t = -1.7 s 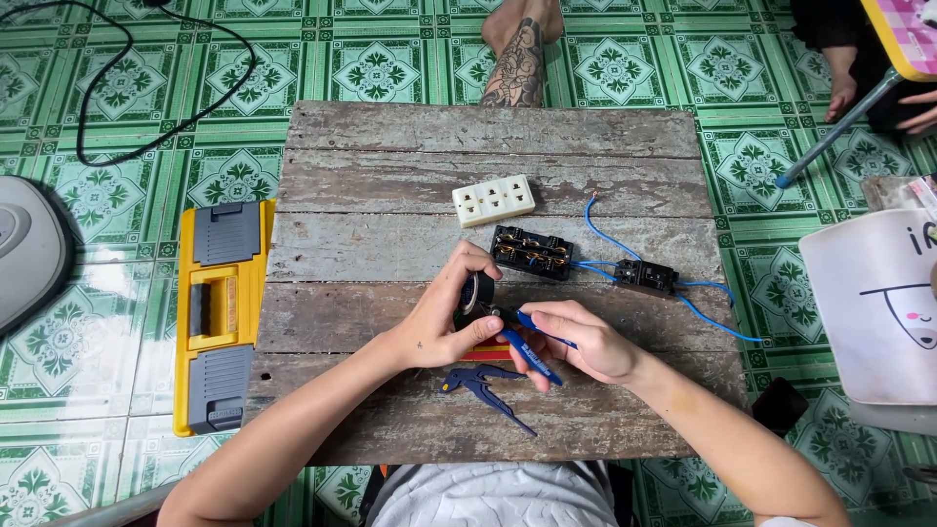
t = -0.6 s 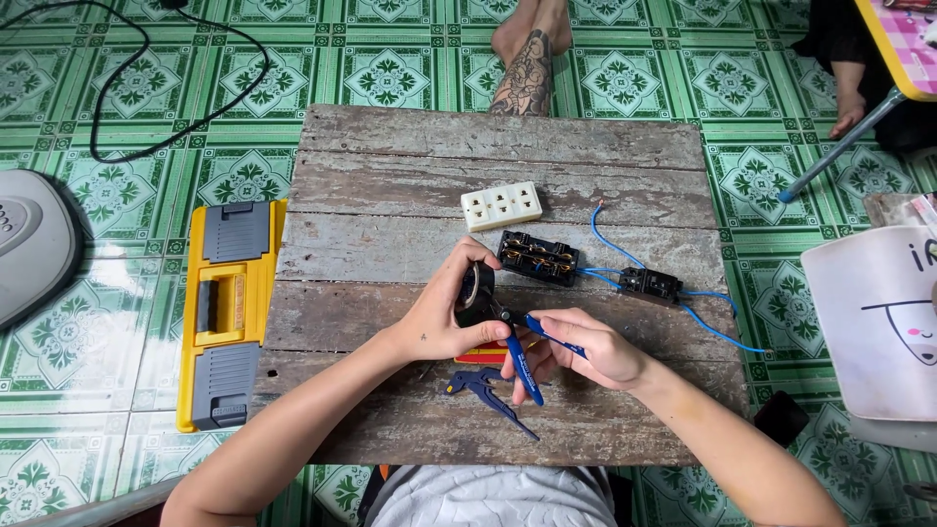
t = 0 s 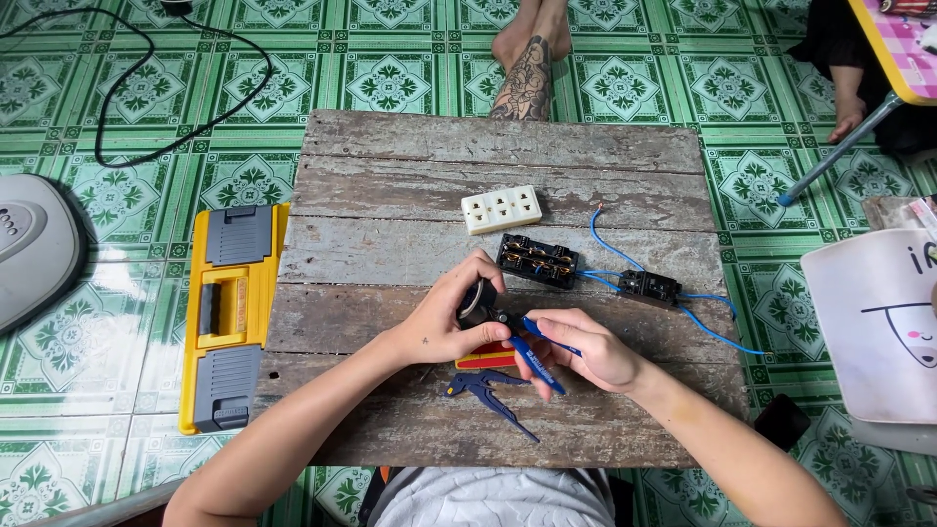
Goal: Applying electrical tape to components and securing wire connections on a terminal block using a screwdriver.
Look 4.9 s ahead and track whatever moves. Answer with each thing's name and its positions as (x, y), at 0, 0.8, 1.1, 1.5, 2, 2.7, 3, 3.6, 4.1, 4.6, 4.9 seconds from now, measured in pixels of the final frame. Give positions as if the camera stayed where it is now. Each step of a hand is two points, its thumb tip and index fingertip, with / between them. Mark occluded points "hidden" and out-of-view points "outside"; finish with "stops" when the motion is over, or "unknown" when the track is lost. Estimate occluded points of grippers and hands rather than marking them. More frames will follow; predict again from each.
black electrical tape roll: (477, 300) (481, 299) (478, 306) (472, 316) (471, 304) (473, 302) (475, 303) (478, 274) (500, 283) stops
blue-handled wire cutters: (530, 343) (529, 345) (534, 346) (534, 348) (525, 350) (518, 346) (520, 348) (565, 296) (575, 290) (573, 297) (562, 303)
left hand: (514, 338)/(503, 292) (512, 331)/(503, 282) (517, 340)/(504, 297) (515, 344)/(494, 320) (515, 357)/(504, 291) (509, 364)/(505, 287) (511, 361)/(505, 290) (476, 301)/(487, 240) (516, 311)/(505, 257) (513, 316)/(507, 272) (515, 315)/(511, 263)
right hand: (543, 318)/(512, 347) (543, 319)/(509, 347) (543, 318)/(526, 354) (545, 323)/(523, 351) (543, 328)/(503, 357) (539, 326)/(502, 355) (538, 325)/(500, 354) (537, 359)/(538, 299) (563, 306)/(551, 252) (562, 292)/(547, 257) (549, 303)/(540, 270)

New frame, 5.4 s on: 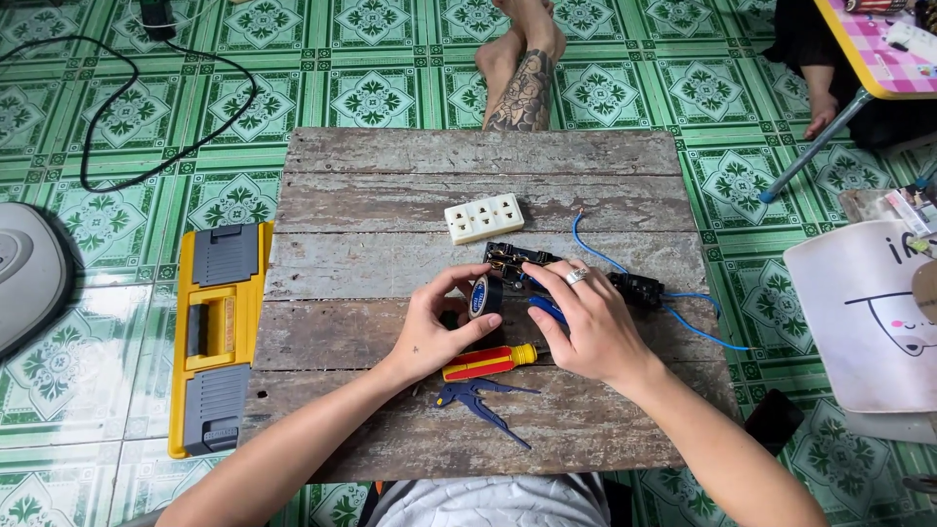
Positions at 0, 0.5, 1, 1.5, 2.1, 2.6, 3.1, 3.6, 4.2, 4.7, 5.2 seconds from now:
left hand: (499, 323)/(489, 267) (500, 325)/(491, 271) (497, 324)/(493, 270) (498, 323)/(494, 272) (499, 325)/(493, 272) (498, 323)/(490, 279) (497, 324)/(487, 281) (496, 325)/(489, 281) stops
right hand: (531, 305)/(525, 269) (531, 305)/(525, 270) (532, 309)/(527, 279) (533, 311)/(527, 284) (532, 310)/(526, 287) (532, 310)/(523, 280) (533, 310)/(525, 282) (536, 310)/(526, 284) (536, 311)/(528, 287) (532, 310)/(523, 282) (538, 314)/(526, 291)

